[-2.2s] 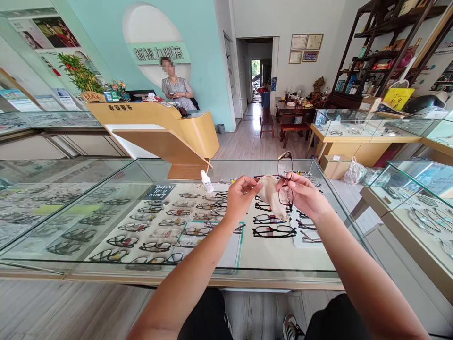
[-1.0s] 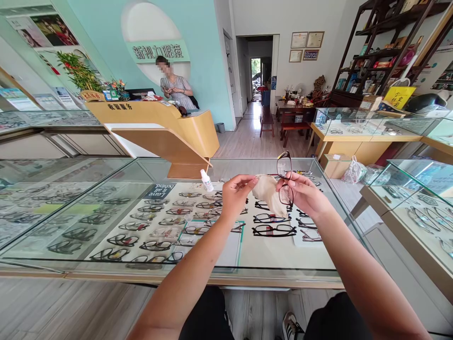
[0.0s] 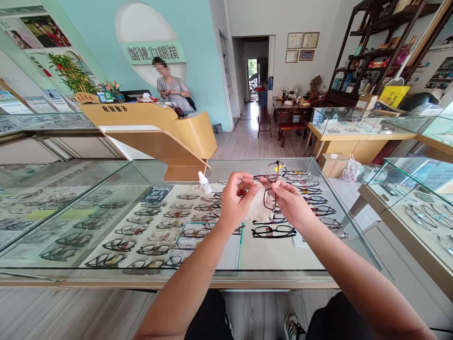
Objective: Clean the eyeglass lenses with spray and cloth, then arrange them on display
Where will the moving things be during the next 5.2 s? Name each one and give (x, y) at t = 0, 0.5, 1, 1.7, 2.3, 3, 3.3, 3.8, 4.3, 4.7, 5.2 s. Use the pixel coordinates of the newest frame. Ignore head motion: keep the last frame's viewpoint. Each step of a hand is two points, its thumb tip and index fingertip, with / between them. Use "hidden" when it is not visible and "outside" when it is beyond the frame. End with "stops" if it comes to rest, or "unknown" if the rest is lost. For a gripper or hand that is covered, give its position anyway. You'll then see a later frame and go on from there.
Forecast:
beige cleaning cloth: (258, 204) (266, 201) (271, 196) (274, 197) (275, 202) (275, 199) (275, 200) (273, 198) (271, 201) (274, 200) (275, 200)
left hand: (260, 185)/(251, 179) (269, 195)/(266, 193) (276, 197)/(266, 193) (278, 202)/(272, 196) (277, 198)/(270, 208) (283, 204)/(274, 205) (283, 200)/(274, 203) (280, 200)/(277, 199) (274, 192)/(272, 196) (275, 195)/(276, 201) (278, 199)/(275, 200)

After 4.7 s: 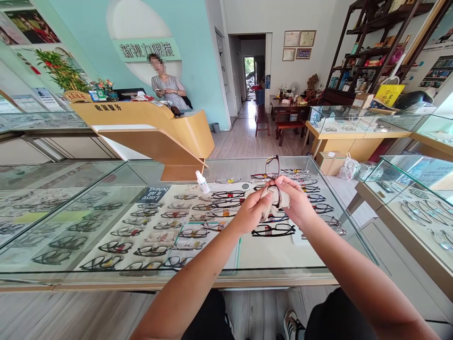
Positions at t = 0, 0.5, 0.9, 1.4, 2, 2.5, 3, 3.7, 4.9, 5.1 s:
dark red-framed eyeglasses: (273, 180) (271, 180) (270, 182) (272, 181) (269, 182) (270, 185) (264, 188) stops
beige cleaning cloth: (273, 198) (274, 198) (272, 203) (275, 198) (271, 204) (255, 190) stops
left hand: (274, 193)/(275, 200) (277, 197)/(273, 199) (271, 191)/(264, 204) (278, 200)/(278, 202) (267, 188)/(268, 201) (246, 175)/(260, 177) (251, 178)/(259, 186) (267, 195)/(264, 189) stops
right hand: (276, 180)/(276, 184) (274, 180)/(271, 184) (271, 185)/(273, 190) (276, 178)/(275, 183) (270, 185)/(272, 190) (272, 186)/(272, 192) (265, 194)/(266, 198) (267, 196)/(266, 200) (267, 194)/(266, 200) (266, 193)/(264, 198)

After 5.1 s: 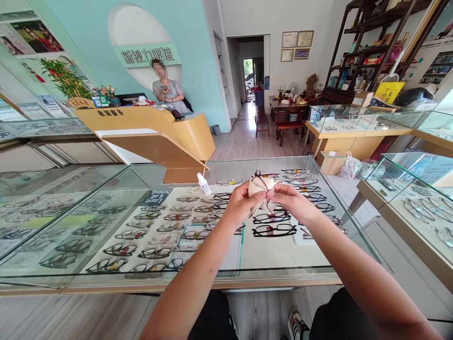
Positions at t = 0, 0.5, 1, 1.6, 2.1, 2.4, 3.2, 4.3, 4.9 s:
dark red-framed eyeglasses: (264, 191) (261, 193) (266, 193) (264, 193) (265, 191) (273, 181) (278, 178) (277, 178) (281, 175)
left hand: (267, 193)/(265, 188) (263, 186)/(262, 190) (255, 182)/(259, 190) (266, 191)/(261, 189) (249, 177)/(253, 185) (245, 173)/(255, 176) (247, 175)/(254, 177) (252, 178)/(258, 182) (252, 179)/(259, 184)
right hand: (267, 193)/(265, 198) (262, 200)/(260, 203) (268, 193)/(267, 198) (265, 195)/(262, 201) (267, 190)/(267, 200) (276, 180)/(275, 190) (283, 176)/(280, 184) (277, 179)/(277, 187) (284, 175)/(281, 183)

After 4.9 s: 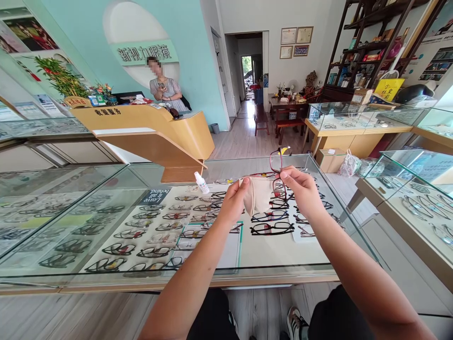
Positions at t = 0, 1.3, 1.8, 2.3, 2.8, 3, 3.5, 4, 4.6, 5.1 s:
dark red-framed eyeglasses: (278, 174) (257, 118) (261, 111) (267, 112) (270, 112) (269, 112) (270, 112) (268, 111) (265, 113) (267, 104)
beige cleaning cloth: (258, 194) (208, 143) (213, 140) (218, 142) (221, 143) (220, 142) (220, 144) (219, 143) (214, 144) (218, 141)
left hand: (249, 178)/(256, 182) (250, 129)/(202, 102) (248, 128)/(216, 99) (248, 128)/(225, 99) (249, 131)/(229, 103) (249, 131)/(226, 99) (250, 131)/(227, 100) (252, 130)/(231, 96) (251, 130)/(226, 92) (244, 125)/(219, 89)
right hand: (281, 173)/(278, 182) (285, 144)/(309, 97) (290, 128)/(301, 96) (296, 127)/(301, 98) (300, 129)/(305, 95) (300, 129)/(305, 96) (300, 129)/(308, 94) (297, 129)/(301, 101) (293, 129)/(293, 113) (293, 130)/(315, 77)

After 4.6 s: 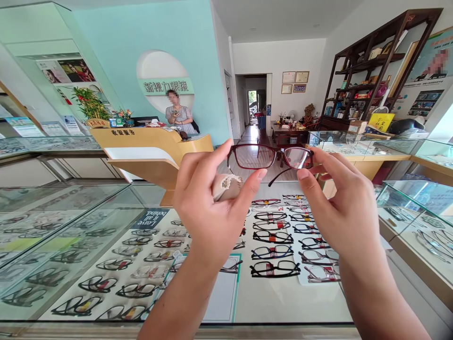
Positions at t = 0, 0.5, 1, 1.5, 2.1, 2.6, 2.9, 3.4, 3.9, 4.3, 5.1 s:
beige cleaning cloth: (226, 187) (229, 181) (235, 178) (230, 184) (235, 193) (237, 182) (240, 180) (240, 186) (239, 186) (245, 179) (245, 183)
left hand: (262, 172)/(241, 143) (254, 165)/(234, 136) (262, 164)/(238, 135) (262, 167)/(213, 137) (270, 177)/(219, 144) (271, 172)/(230, 141) (273, 170)/(238, 142) (277, 179)/(231, 148) (270, 175)/(226, 144) (274, 168)/(246, 147) (278, 170)/(244, 148)
right hand: (301, 171)/(300, 154) (302, 174)/(321, 131) (299, 180)/(326, 133) (315, 168)/(311, 134) (327, 155)/(306, 143) (331, 152)/(320, 150) (335, 153)/(326, 150) (328, 153)/(316, 151) (331, 156)/(323, 150) (327, 151)/(313, 152) (329, 151)/(312, 152)

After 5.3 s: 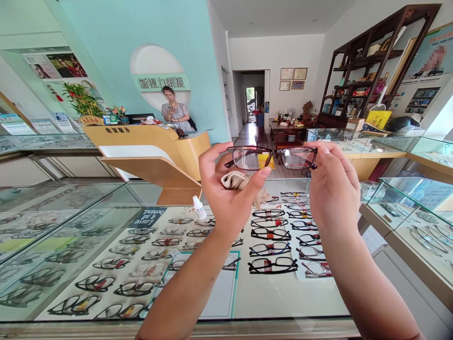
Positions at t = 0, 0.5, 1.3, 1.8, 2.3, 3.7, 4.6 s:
dark red-framed eyeglasses: (274, 158) (274, 155) (234, 184) (227, 207) (223, 209) (224, 217) (224, 217)
beige cleaning cloth: (239, 183) (247, 192) (197, 286) (173, 318) (175, 312) (199, 295) (257, 217)
clear-framed eyeglasses: hidden hidden (227, 205) (227, 205) hidden (256, 185) (263, 202)
left hand: (276, 172)/(234, 145) (255, 153)/(251, 150) (212, 237)/(223, 237) (174, 274)/(185, 273) (175, 274)/(188, 275) (210, 263)/(211, 268) (269, 209)/(267, 209)
right hand: (321, 148)/(306, 149) (296, 160)/(287, 146) (235, 204)/(237, 196) (230, 215)/(234, 212) (228, 216)/(230, 212) (259, 193)/(252, 193) (281, 220)/(266, 209)

